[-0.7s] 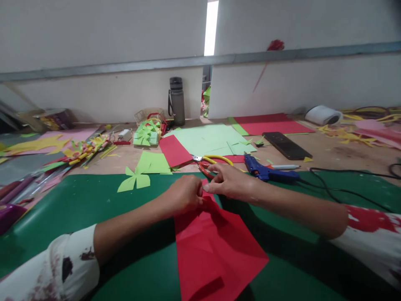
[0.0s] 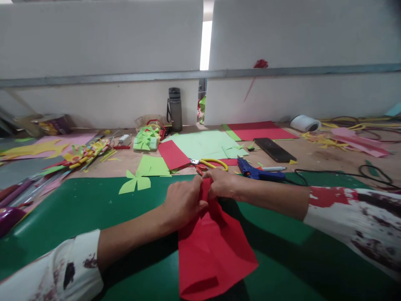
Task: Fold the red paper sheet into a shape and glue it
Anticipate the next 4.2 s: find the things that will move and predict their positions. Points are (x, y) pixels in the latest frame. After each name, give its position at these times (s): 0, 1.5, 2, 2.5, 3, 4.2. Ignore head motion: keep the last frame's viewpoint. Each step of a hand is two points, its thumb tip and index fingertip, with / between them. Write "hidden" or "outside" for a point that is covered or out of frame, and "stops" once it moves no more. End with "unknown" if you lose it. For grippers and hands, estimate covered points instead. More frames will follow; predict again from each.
large creased red paper sheet: (212, 242) (197, 224) (197, 223) (200, 218) (202, 221) (210, 229)
left hand: (203, 203)/(200, 184) (197, 184)/(204, 182) (196, 183)/(207, 178) (194, 173)/(192, 179) (194, 177)/(198, 180) (198, 207)/(204, 192)
right hand: (210, 198)/(200, 187) (199, 188)/(192, 171) (202, 189)/(189, 174) (200, 182)/(199, 173) (203, 184)/(206, 150) (203, 190)/(198, 201)

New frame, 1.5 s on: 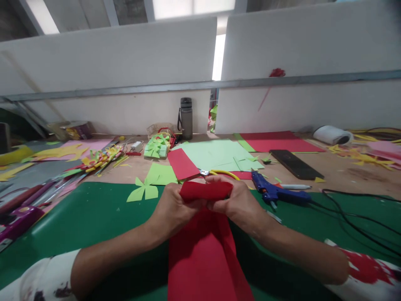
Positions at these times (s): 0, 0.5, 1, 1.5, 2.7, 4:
large creased red paper sheet: (204, 248) (204, 248) (208, 241) (210, 243) (220, 256) (210, 253)
left hand: (206, 201)/(213, 199) (205, 201)/(217, 195) (203, 188)/(201, 194) (202, 192)/(207, 195) (206, 228)/(214, 211) (214, 214)/(216, 214)
right hand: (207, 206)/(201, 185) (211, 207)/(198, 189) (209, 199)/(208, 188) (212, 200)/(217, 162) (212, 207)/(207, 219) (215, 208)/(202, 172)

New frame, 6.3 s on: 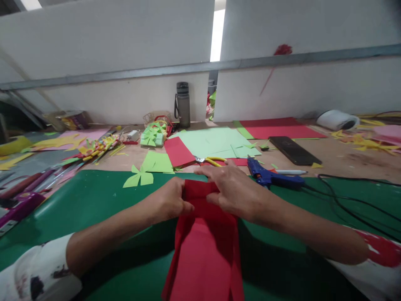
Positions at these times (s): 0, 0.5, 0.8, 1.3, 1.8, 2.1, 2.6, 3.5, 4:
large creased red paper sheet: (206, 245) (207, 242) (205, 239) (213, 234) (196, 223) (188, 229) (181, 224) (190, 229) (196, 221)
left hand: (193, 213)/(204, 208) (196, 210)/(204, 207) (196, 205)/(204, 200) (194, 166)/(203, 166) (178, 181)/(192, 179) (194, 208)/(181, 155) (175, 191)/(190, 184) (187, 187)/(193, 191) (188, 191)/(195, 189)
right hand: (215, 194)/(193, 177) (215, 191)/(196, 179) (219, 193)/(196, 174) (217, 182)/(196, 157) (211, 180)/(193, 159) (211, 184)/(195, 158) (215, 190)/(188, 161) (216, 181)/(189, 158) (210, 179)/(196, 152)

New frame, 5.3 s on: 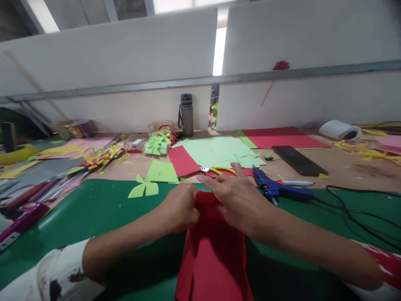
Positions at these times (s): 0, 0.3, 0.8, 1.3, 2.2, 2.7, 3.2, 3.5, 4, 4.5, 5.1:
large creased red paper sheet: (214, 251) (216, 251) (208, 249) (208, 242) (209, 247) (213, 247) (208, 250) (201, 251) (205, 247) (208, 253) (214, 257)
left hand: (198, 212)/(200, 219) (197, 210)/(203, 215) (190, 209)/(197, 213) (198, 209)/(207, 198) (206, 203)/(205, 207) (204, 198)/(202, 205) (208, 219)/(208, 210) (206, 213)/(207, 210) (208, 213)/(210, 201) (212, 215)/(211, 206) (208, 232)/(216, 226)
right hand: (226, 200)/(200, 185) (230, 203)/(198, 179) (231, 202)/(201, 179) (213, 202)/(213, 172) (215, 213)/(210, 208) (216, 212)/(211, 208) (218, 211)/(209, 183) (215, 208)/(207, 185) (214, 205)/(207, 183) (214, 209)/(204, 177) (215, 213)/(198, 184)

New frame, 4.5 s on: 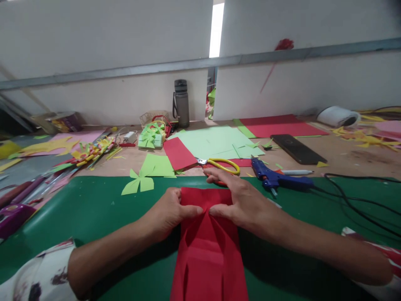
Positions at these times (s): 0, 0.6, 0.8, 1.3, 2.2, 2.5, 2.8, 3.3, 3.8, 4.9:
large creased red paper sheet: (207, 251) (214, 255) (214, 255) (211, 257) (209, 258) (210, 259) (211, 259) (212, 263) (208, 269) (210, 247)
left hand: (210, 212)/(209, 201) (206, 230)/(215, 222) (207, 230)/(213, 221) (210, 224)/(214, 219) (215, 223)/(213, 223) (215, 223)/(213, 226) (216, 223)/(214, 227) (207, 234)/(201, 235) (200, 235)/(198, 235) (202, 218)/(208, 205)
right hand: (213, 205)/(201, 171) (213, 209)/(195, 178) (213, 209)/(195, 181) (212, 214)/(197, 182) (208, 220)/(195, 187) (211, 219)/(195, 190) (212, 218)/(195, 190) (212, 220)/(195, 195) (212, 222)/(193, 197) (213, 215)/(208, 169)

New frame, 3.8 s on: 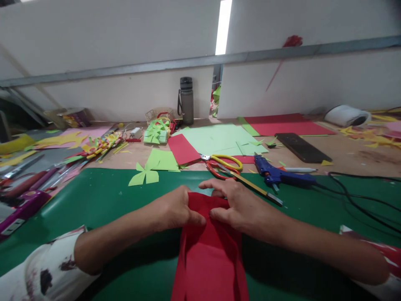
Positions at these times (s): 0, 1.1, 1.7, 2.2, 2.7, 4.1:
large creased red paper sheet: (210, 253) (212, 233) (208, 237) (213, 238) (219, 238) (217, 249)
left hand: (203, 222)/(201, 223) (205, 206)/(211, 196) (207, 205)/(213, 199) (208, 208)/(215, 199) (213, 210)/(216, 206) (201, 215)/(201, 215)
right hand: (214, 212)/(197, 189) (216, 204)/(211, 163) (218, 208)/(214, 205) (220, 207)/(207, 199) (223, 209)/(212, 202) (225, 214)/(223, 208)

